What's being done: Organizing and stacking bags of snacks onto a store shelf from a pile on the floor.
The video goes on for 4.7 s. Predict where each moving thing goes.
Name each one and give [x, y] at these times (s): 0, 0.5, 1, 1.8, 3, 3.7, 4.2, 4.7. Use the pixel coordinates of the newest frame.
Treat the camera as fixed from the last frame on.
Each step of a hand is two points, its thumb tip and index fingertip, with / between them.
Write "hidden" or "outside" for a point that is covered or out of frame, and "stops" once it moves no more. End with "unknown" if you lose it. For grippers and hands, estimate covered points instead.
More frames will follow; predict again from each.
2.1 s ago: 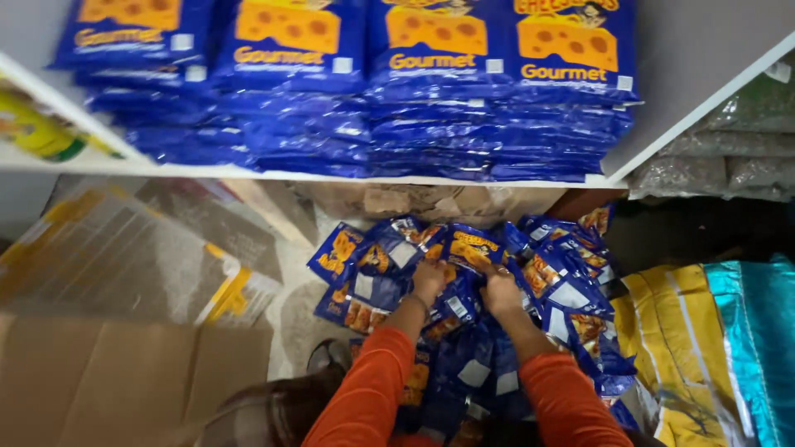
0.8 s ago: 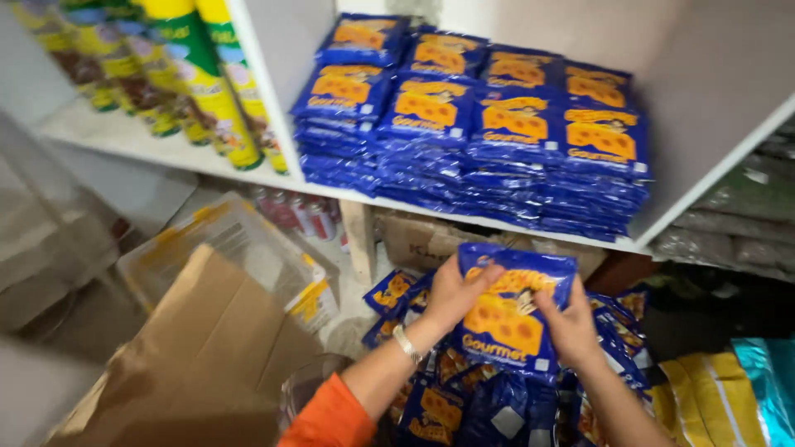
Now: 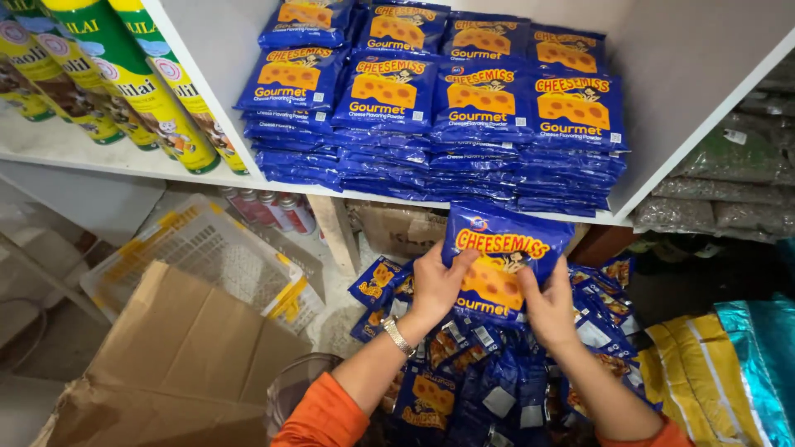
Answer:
bunch of blue Cheesemiss packets: [499, 267] [509, 265] [492, 275] [338, 110] [251, 64] [263, 57] [273, 52] [273, 52]
bunch of blue Cheesemiss packets: hidden hidden hidden hidden hidden [462, 303] [462, 303] [491, 291]
left hand: [478, 254]/[467, 250] [470, 235]/[470, 226] [458, 243]/[461, 245] [296, 141]/[275, 111] [299, 78]/[286, 38] [446, 326]/[443, 322] [467, 324]/[464, 320] [493, 305]/[480, 298]
right hand: [527, 267]/[540, 240] [551, 249]/[539, 241] [523, 256]/[525, 238] [373, 127]/[383, 74] [349, 95]/[340, 67] [485, 326]/[481, 322] [474, 333]/[468, 341] [501, 297]/[501, 286]

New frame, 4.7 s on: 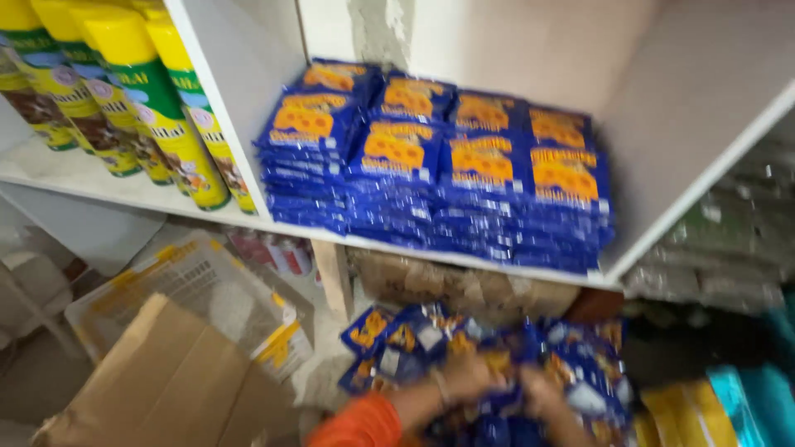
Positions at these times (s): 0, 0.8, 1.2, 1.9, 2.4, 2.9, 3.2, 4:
bunch of blue Cheesemiss packets: [499, 370] [493, 329] [513, 312] [498, 332] [505, 307] [491, 314] [466, 328] [412, 115]
left hand: [503, 387]/[488, 378] [472, 282]/[470, 275] [487, 305]/[475, 292] [472, 287]/[479, 291] [475, 294]/[466, 292] [477, 305]/[459, 287] [458, 325]/[461, 292] [383, 118]/[382, 95]
right hand: [509, 378]/[508, 364] [504, 344]/[502, 317] [526, 331]/[533, 306] [533, 319]/[528, 304] [542, 315]/[538, 293] [513, 332]/[514, 309] [488, 343]/[480, 326] [438, 132]/[446, 102]

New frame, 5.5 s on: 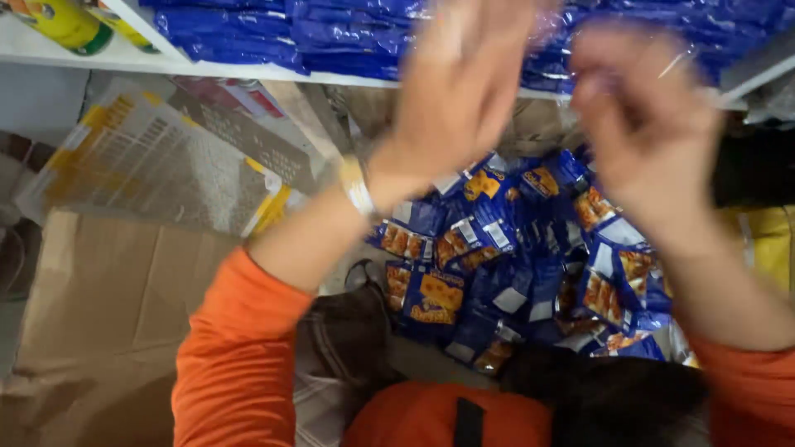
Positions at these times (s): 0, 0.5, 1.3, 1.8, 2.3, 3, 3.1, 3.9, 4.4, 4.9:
bunch of blue Cheesemiss packets: hidden [450, 235] [416, 229] [494, 133] [495, 179] [488, 178] [491, 175] [508, 163] [517, 150] [503, 144]
right hand: [579, 79]/[575, 65] [459, 216]/[457, 209] [421, 241]/[419, 235] [545, 161]/[535, 128] [518, 192]/[533, 159] [512, 224]/[531, 154] [514, 219]/[534, 150] [546, 197]/[580, 127] [561, 195]/[606, 115] [541, 172]/[558, 114]

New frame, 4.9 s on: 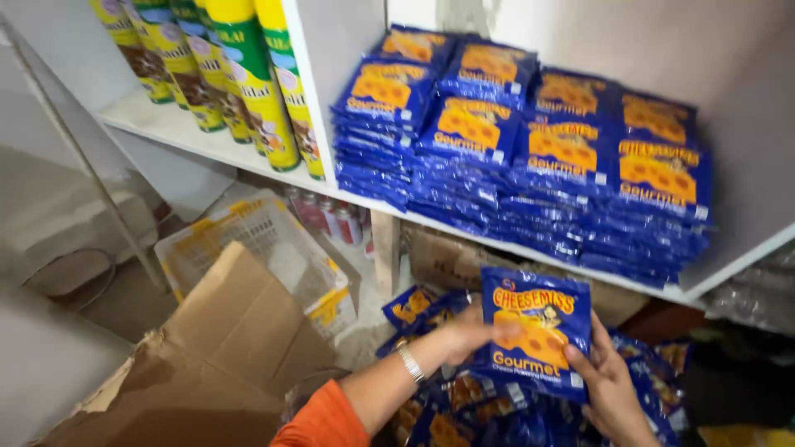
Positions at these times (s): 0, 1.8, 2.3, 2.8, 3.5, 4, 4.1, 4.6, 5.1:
bunch of blue Cheesemiss packets: [534, 332] hidden hidden [444, 128] stops
bunch of blue Cheesemiss packets: hidden hidden [467, 391] [476, 396] [486, 383] [517, 379] [519, 378] [519, 380] [534, 349]

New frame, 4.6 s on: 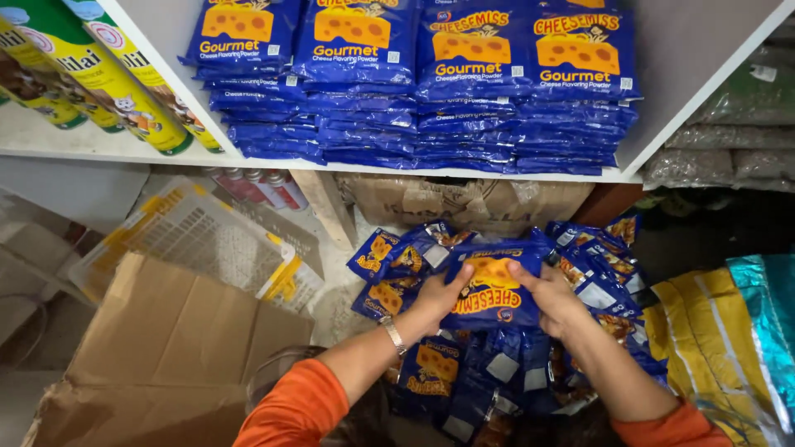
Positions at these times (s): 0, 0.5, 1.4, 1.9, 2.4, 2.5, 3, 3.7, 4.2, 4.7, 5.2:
bunch of blue Cheesemiss packets: [492, 284] [501, 252] [486, 286] [493, 266] [516, 243] [500, 250] [488, 253] [498, 307] [484, 278] [474, 269] [454, 257]
left hand: [470, 260]/[462, 266] [456, 239]/[454, 245] [465, 242]/[465, 247] [451, 230]/[443, 235] [455, 245]/[471, 241] [463, 245]/[470, 236] [432, 226]/[447, 227] [455, 249]/[474, 259] [461, 264]/[462, 252] [456, 255]/[458, 242] [433, 276]/[438, 228]
right hand: [514, 259]/[509, 258] [541, 246]/[532, 236] [520, 264]/[503, 257] [529, 247]/[513, 245] [571, 239]/[538, 231] [558, 247]/[527, 239] [556, 250]/[518, 241] [528, 242]/[507, 242] [508, 274]/[505, 253] [499, 277]/[514, 232] [503, 250]/[509, 207]

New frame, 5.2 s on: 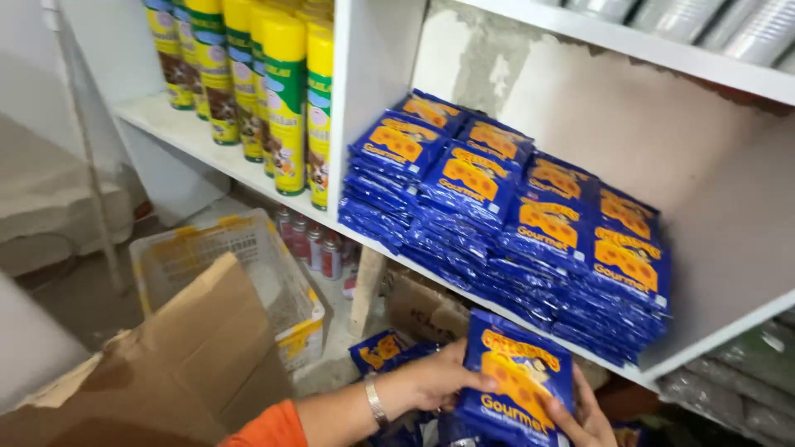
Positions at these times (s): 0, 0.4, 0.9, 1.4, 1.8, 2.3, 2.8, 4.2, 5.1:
bunch of blue Cheesemiss packets: [517, 381] [570, 264] [583, 193] [594, 165] [571, 174] [572, 174] hidden hidden [582, 172]
bunch of blue Cheesemiss packets: outside outside outside outside outside outside outside outside [556, 378]
left hand: [495, 389]/[506, 350] [547, 263]/[530, 204] [552, 179]/[558, 165] [560, 163]/[562, 151] [557, 173]/[557, 170] [565, 180]/[578, 164] [550, 322]/[552, 321] outside [528, 374]/[520, 342]
right hand: [547, 398]/[559, 361] [603, 287]/[636, 256] [618, 200]/[637, 182] [623, 179]/[640, 156] [599, 187]/[610, 171] [599, 180]/[616, 168] [590, 311]/[588, 292] outside [568, 393]/[566, 370]

